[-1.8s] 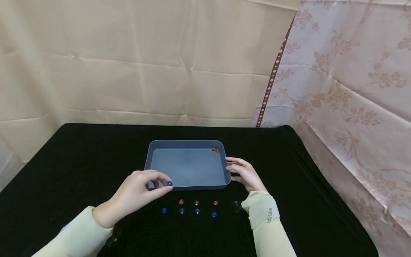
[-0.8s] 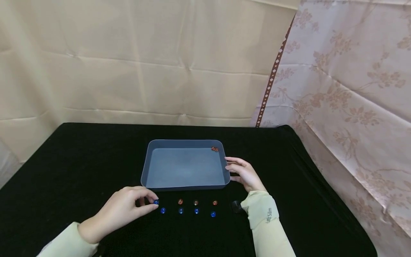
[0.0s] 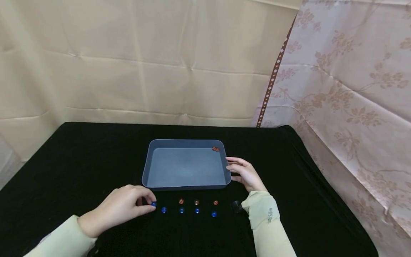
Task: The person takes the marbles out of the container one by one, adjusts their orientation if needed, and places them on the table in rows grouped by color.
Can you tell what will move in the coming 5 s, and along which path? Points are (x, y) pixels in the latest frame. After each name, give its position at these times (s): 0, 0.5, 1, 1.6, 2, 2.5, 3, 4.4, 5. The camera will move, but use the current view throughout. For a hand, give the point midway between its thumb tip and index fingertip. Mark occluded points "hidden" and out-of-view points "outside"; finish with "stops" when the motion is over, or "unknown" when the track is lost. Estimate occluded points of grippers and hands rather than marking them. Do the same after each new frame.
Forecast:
left hand: (156, 207) (153, 212) (152, 213) (153, 212) (153, 212) (152, 207) (157, 190) (187, 157) (198, 148)

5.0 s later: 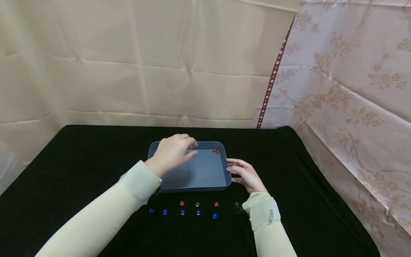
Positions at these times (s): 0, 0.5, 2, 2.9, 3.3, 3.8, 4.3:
left hand: (198, 150) (205, 148) (216, 148) (218, 154) (219, 154) (220, 155) (219, 157)

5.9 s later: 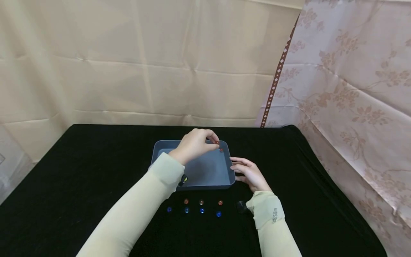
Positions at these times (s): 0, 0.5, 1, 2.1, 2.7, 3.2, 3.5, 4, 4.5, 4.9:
red glass marble: (218, 143) (212, 146) (201, 156) (177, 188) (174, 194) (172, 192) (172, 197) (172, 196) (171, 200) (171, 200)
left hand: (219, 145) (214, 147) (203, 158) (178, 190) (176, 196) (173, 196) (174, 200) (174, 200) (172, 201) (172, 202)

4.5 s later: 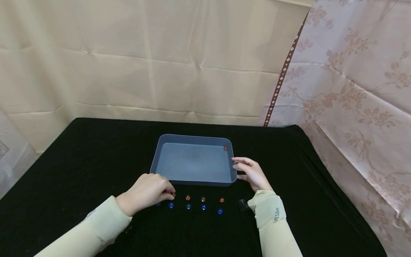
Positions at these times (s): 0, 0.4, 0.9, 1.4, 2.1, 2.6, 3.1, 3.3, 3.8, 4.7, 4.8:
left hand: (174, 197) (174, 197) (174, 197) (174, 193) (184, 176) (197, 164) (210, 152) (214, 150) (222, 146) (226, 144) (227, 145)

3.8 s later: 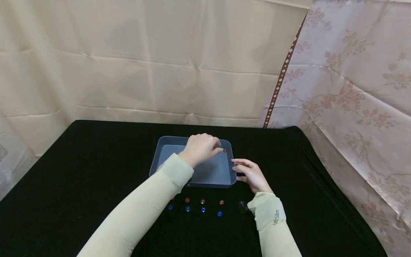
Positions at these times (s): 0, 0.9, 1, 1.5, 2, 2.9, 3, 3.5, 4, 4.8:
left hand: (221, 148) (226, 146) (227, 147) (226, 149) (227, 151) (228, 153) (228, 154) (229, 153) (230, 152) (221, 153)

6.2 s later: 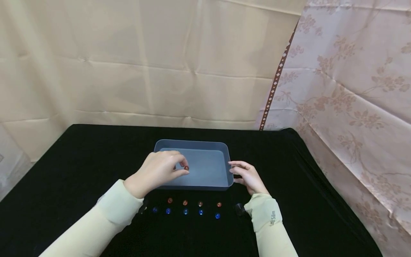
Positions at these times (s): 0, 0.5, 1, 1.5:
red glass marble: (186, 168) (169, 185) (161, 194) (159, 199)
left hand: (188, 172) (171, 189) (163, 198) (161, 201)

